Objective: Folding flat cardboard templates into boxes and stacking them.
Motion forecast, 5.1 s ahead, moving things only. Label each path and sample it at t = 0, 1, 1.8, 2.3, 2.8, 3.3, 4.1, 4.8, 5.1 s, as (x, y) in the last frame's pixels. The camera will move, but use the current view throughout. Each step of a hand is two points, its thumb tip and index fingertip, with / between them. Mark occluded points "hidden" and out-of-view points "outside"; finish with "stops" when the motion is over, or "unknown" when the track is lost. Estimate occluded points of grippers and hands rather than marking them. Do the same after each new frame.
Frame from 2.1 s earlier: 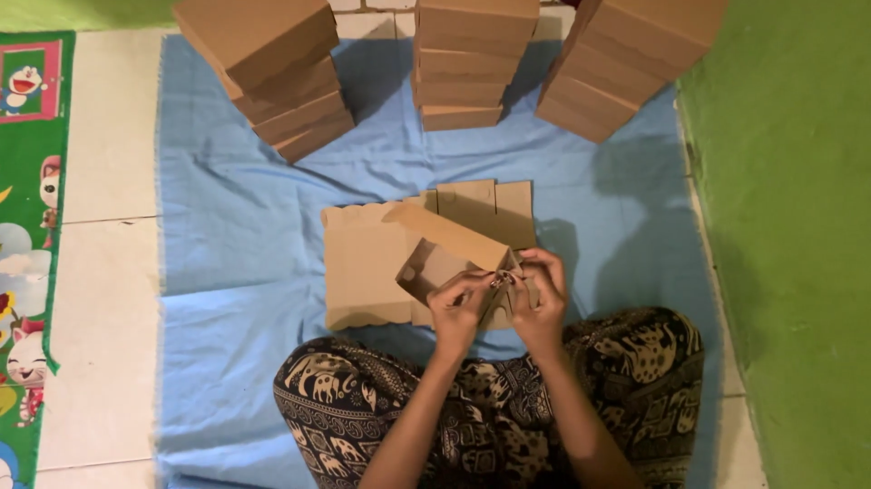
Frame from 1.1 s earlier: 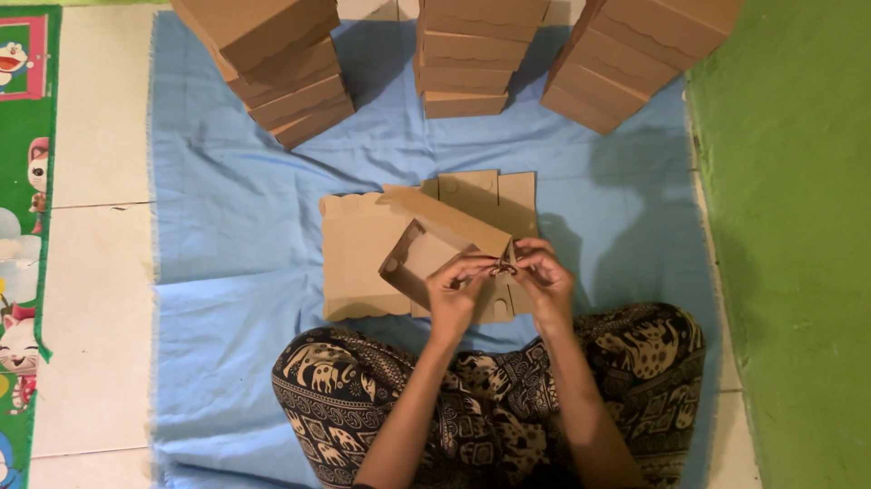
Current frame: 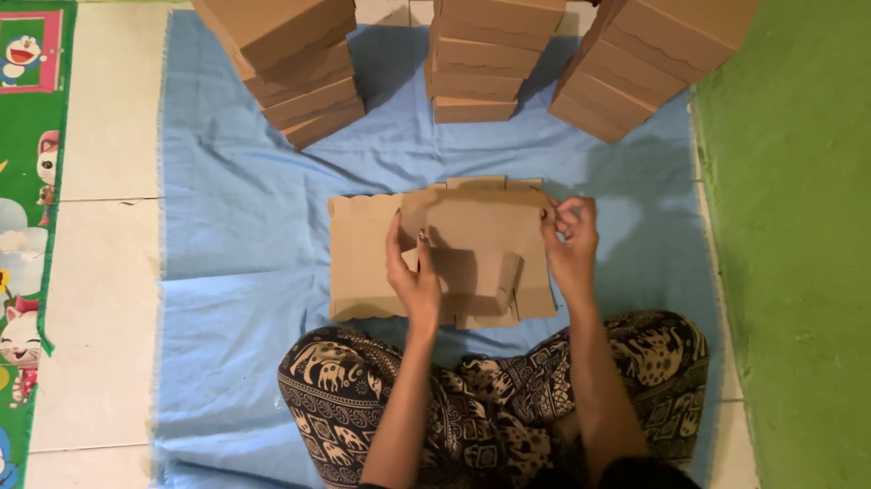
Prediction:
brown cardboard box: (479, 244) (491, 245) (490, 244) (491, 245) (491, 244) (491, 244) (487, 244) (490, 259) (486, 259)
left hand: (420, 236)/(399, 214) (428, 237)/(437, 225) (445, 238)/(449, 235) (456, 245)/(457, 241) (462, 252)/(451, 248) (461, 247)/(452, 245) (440, 244)/(437, 245) (422, 296)/(435, 252) (450, 272)/(437, 265)
right hand: (549, 217)/(562, 211) (470, 236)/(471, 231) (474, 242)/(479, 238) (473, 248)/(485, 236) (475, 244)/(475, 234) (472, 243)/(480, 233) (479, 241)/(496, 232) (546, 292)/(530, 262) (543, 278)/(539, 258)

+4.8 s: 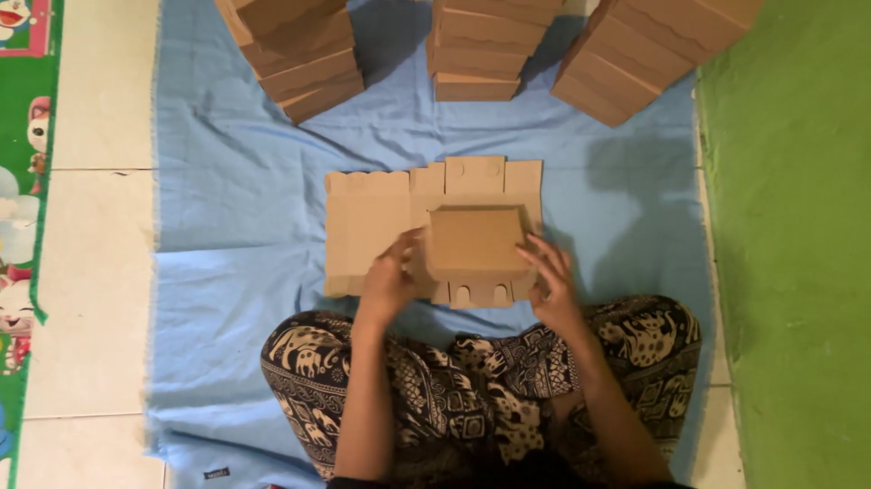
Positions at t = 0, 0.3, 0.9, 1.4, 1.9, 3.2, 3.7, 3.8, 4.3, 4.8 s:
brown cardboard box: (476, 242) (475, 243) (488, 232) (505, 225) (593, 206) hidden hidden hidden outside outside
left hand: (407, 278)/(421, 233) (437, 254)/(424, 247) (458, 250)/(446, 232) (442, 235)/(432, 220) (394, 257)/(329, 239) (355, 239)/(334, 221) (400, 244)/(343, 229) (400, 244)/(343, 228) (400, 244)/(344, 229) (388, 240)/(340, 226)
right hand: (533, 276)/(517, 245) (530, 262)/(528, 242) (519, 260)/(521, 242) (543, 252)/(542, 249) (630, 231)/(625, 237) unknown

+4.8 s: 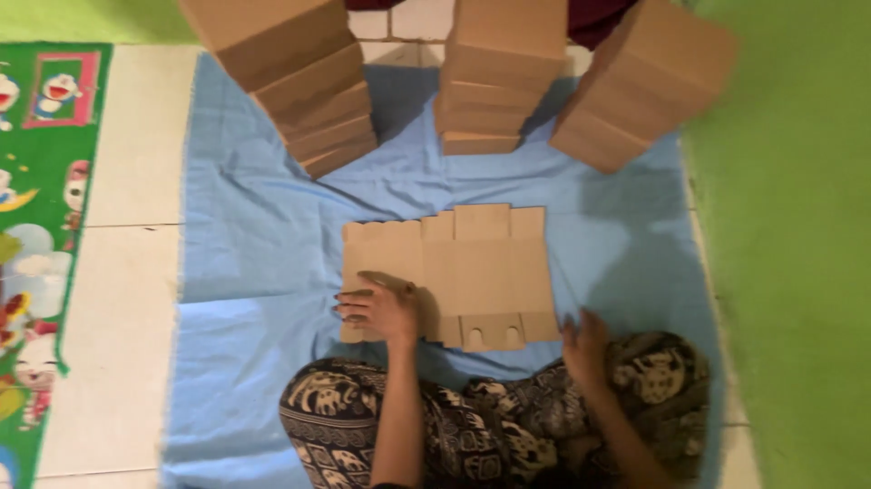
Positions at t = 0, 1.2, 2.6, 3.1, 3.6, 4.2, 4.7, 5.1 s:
scalloped cardboard box template: (448, 276) (472, 290) (475, 288) (484, 292) (579, 258) (479, 264) stops
left hand: (404, 288)/(358, 275) (495, 313)/(461, 267) (506, 296)/(504, 298) (515, 329)/(505, 340) (545, 361)/(550, 364) (429, 314)/(429, 309) (413, 304)/(408, 275) (506, 339)/(498, 324)
right hand: (563, 319)/(573, 306) (539, 305)/(539, 302) (523, 322)/(523, 304) (484, 338)/(491, 323) (493, 351)/(492, 324) (528, 346)/(494, 326) (475, 326)/(493, 310) (490, 325)/(497, 299)

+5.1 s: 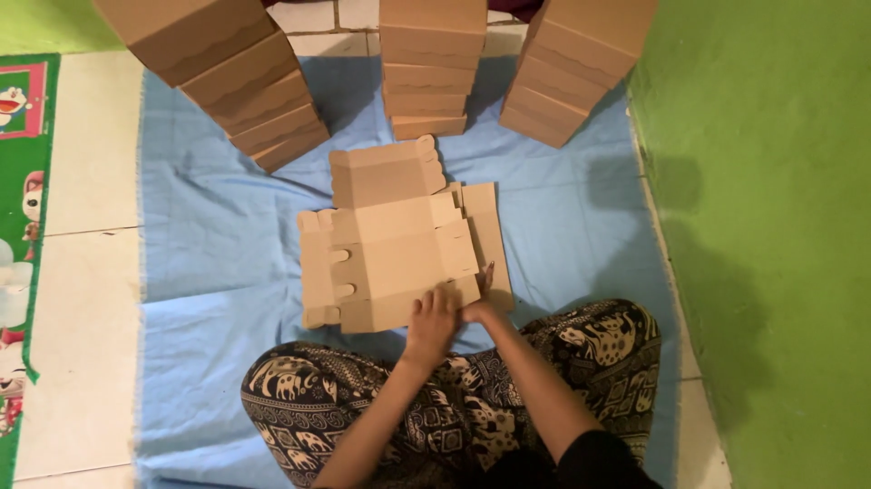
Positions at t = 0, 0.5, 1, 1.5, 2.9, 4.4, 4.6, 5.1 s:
scalloped cardboard box template: (403, 236) (407, 241) (404, 240) (407, 242) (399, 245) (404, 244) (414, 243) (456, 228)
left hand: (460, 316)/(451, 301) (470, 329)/(461, 292) (467, 319)/(458, 299) (470, 321)/(457, 320) (456, 303)/(449, 294) (452, 309)/(458, 289) (441, 301)/(459, 287) (404, 272)/(382, 254)
right hand: (437, 301)/(450, 277) (460, 304)/(464, 266) (473, 309)/(475, 264) (475, 279)/(475, 273) (466, 293)/(463, 294) (463, 299)/(470, 296) (455, 303)/(461, 300) (508, 278)/(511, 282)

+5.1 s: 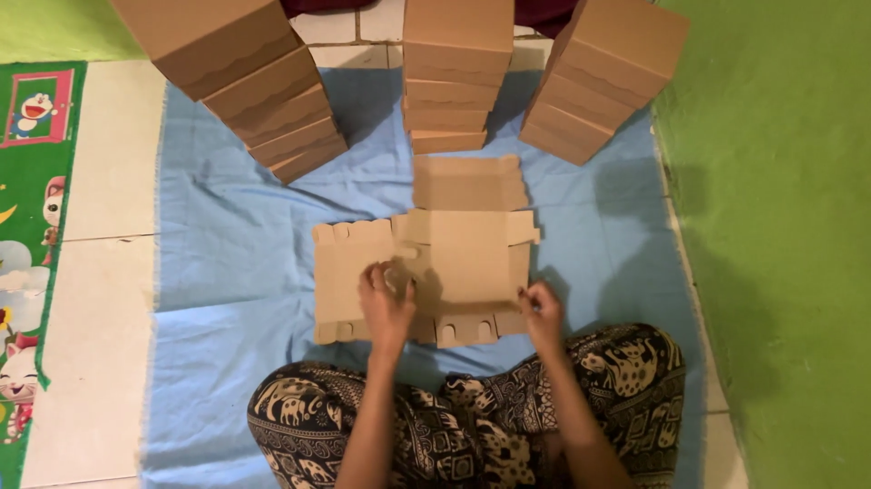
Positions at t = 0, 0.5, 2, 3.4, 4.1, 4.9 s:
left hand: (414, 286)/(392, 267) (427, 303)/(428, 297) (436, 306)/(436, 289) (424, 299)/(430, 296) (436, 297)/(431, 300) (443, 305)/(441, 300)
right hand: (520, 294)/(522, 299) (444, 338)/(443, 317) (471, 299)/(463, 290) (462, 297)/(457, 293) (462, 294)/(460, 292) (456, 299)/(461, 289)

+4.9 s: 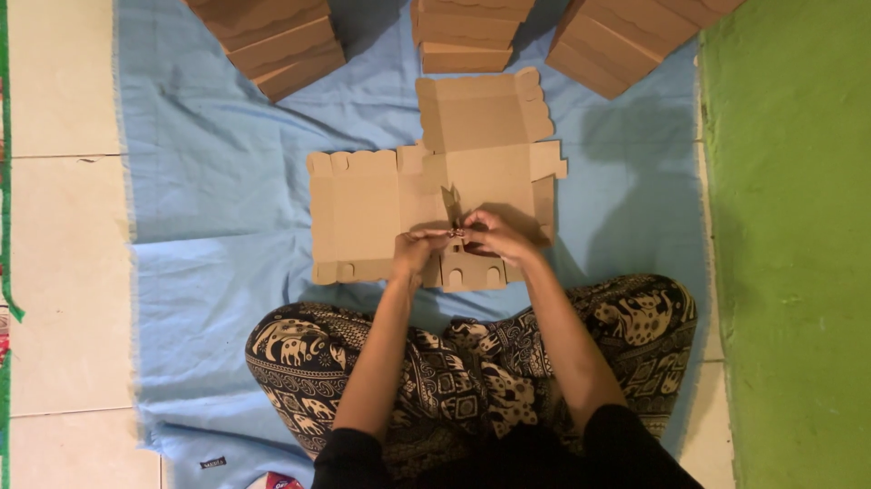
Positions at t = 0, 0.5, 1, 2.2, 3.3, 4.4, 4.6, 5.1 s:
scalloped cardboard box template: (489, 164) (487, 165) (487, 170) (470, 199) (457, 185) (452, 195) stops
left hand: (447, 239)/(445, 233) (460, 247)/(456, 236) (459, 243)/(445, 231) (505, 235)/(506, 208) (488, 224)/(491, 204) (487, 232)/(491, 221) (491, 237)/(491, 222) (492, 241)/(491, 223)
right hand: (460, 233)/(465, 223) (474, 238)/(468, 227) (515, 212)/(520, 197) (484, 244)/(509, 208) (505, 230)/(512, 224) (504, 225)/(504, 223) stops

